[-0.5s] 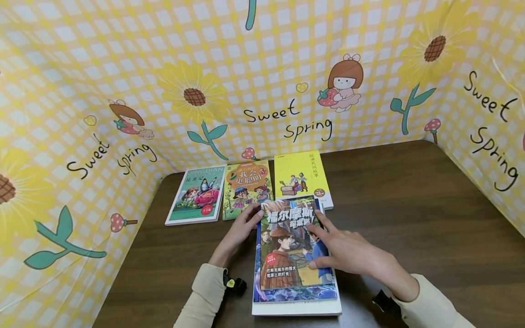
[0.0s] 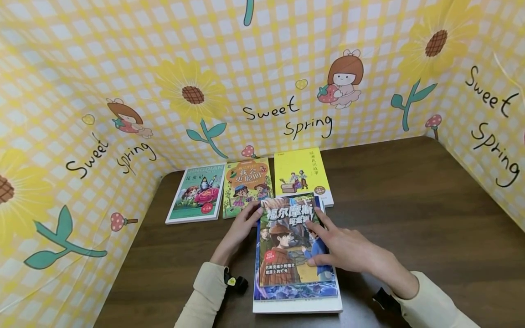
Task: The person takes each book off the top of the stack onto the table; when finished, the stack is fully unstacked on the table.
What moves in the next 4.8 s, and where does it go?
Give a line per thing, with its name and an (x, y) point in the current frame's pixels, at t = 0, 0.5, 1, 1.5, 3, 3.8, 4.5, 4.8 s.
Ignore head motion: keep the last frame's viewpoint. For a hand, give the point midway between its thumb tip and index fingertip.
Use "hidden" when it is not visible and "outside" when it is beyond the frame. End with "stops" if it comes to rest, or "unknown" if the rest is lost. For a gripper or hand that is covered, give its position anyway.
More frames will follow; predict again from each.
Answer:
Sherlock Holmes cartoon book: (294, 241) (294, 240) (294, 240) (297, 239) (357, 176) (352, 168) (347, 169) (344, 170)
right hand: (296, 239) (296, 239) (296, 239) (301, 236) (367, 176) (369, 183) unknown

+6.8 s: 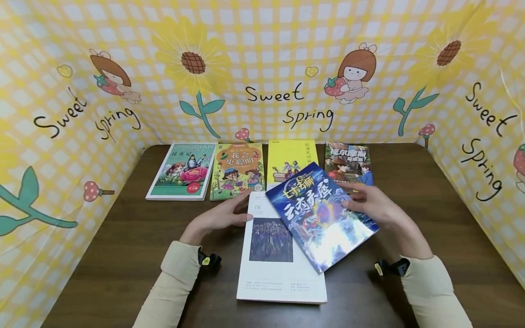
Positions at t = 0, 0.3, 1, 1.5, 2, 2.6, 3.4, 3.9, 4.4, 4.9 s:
dark blue fantasy book: (322, 215) (364, 179) (408, 181) (402, 176) (398, 176) stops
white magazine with dark picture: (279, 248) (279, 248) (279, 248) (279, 248) (279, 248) (279, 248) (289, 244) (298, 247) (317, 250) (372, 247)
right hand: (331, 192) (380, 171) (424, 179) (419, 181) (422, 171) (343, 182) (303, 222) (311, 226) (330, 226) (389, 228)

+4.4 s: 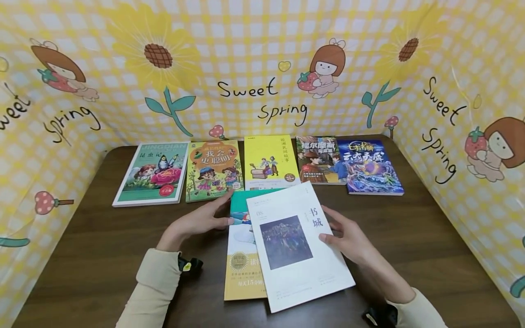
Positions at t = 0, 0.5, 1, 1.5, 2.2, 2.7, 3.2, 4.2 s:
white magazine with dark picture: (299, 243) (349, 236) (385, 246) (391, 238) (390, 248) stops
teal and gold book: (245, 247) (245, 247) (245, 247) (245, 247) (245, 247) (245, 247) (261, 245) (281, 249)
right hand: (310, 219) (363, 216) (400, 230) (405, 225) (383, 223) (296, 230) (285, 228) (298, 236)

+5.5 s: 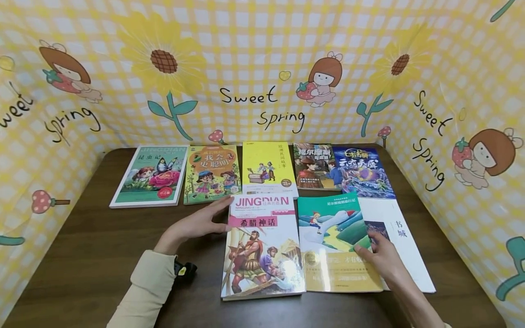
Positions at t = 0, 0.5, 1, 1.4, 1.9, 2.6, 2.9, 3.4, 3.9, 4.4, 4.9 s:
pink and white Greek mythology book: (262, 245) (262, 245) (262, 245) (262, 245) (262, 245) (261, 244) (257, 245) (255, 246) (217, 244) (165, 251) (183, 250)
left hand: (225, 210) (225, 211) (225, 210) (225, 210) (225, 215) (227, 256) (219, 255) (211, 250) (171, 252) (121, 255) (139, 254)
right hand: (351, 238) (353, 240) (347, 244) (336, 238) (291, 240) (276, 249) (271, 251) (269, 252) (272, 255) stops

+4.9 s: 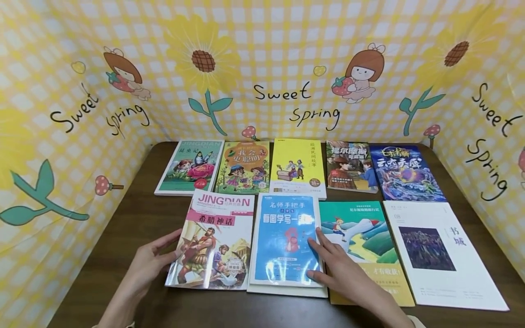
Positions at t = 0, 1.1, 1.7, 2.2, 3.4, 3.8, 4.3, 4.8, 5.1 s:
light blue writing workbook: (286, 240) (286, 240) (286, 240) (286, 240) (284, 239) (286, 236) (245, 232) (193, 236) (166, 239)
left hand: (176, 238) (197, 248) (248, 247) (255, 246) (243, 231) (256, 233) (218, 230) (158, 230) (130, 234)

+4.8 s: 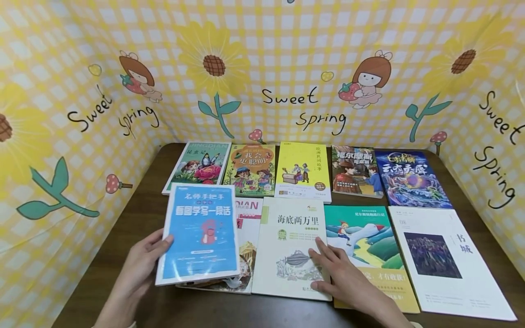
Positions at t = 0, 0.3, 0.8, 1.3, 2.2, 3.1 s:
light blue writing workbook: (201, 233) (174, 236) (151, 236) (154, 240) (161, 241) hidden
left hand: (165, 229) (139, 231) (113, 229) (116, 231) (141, 237) unknown

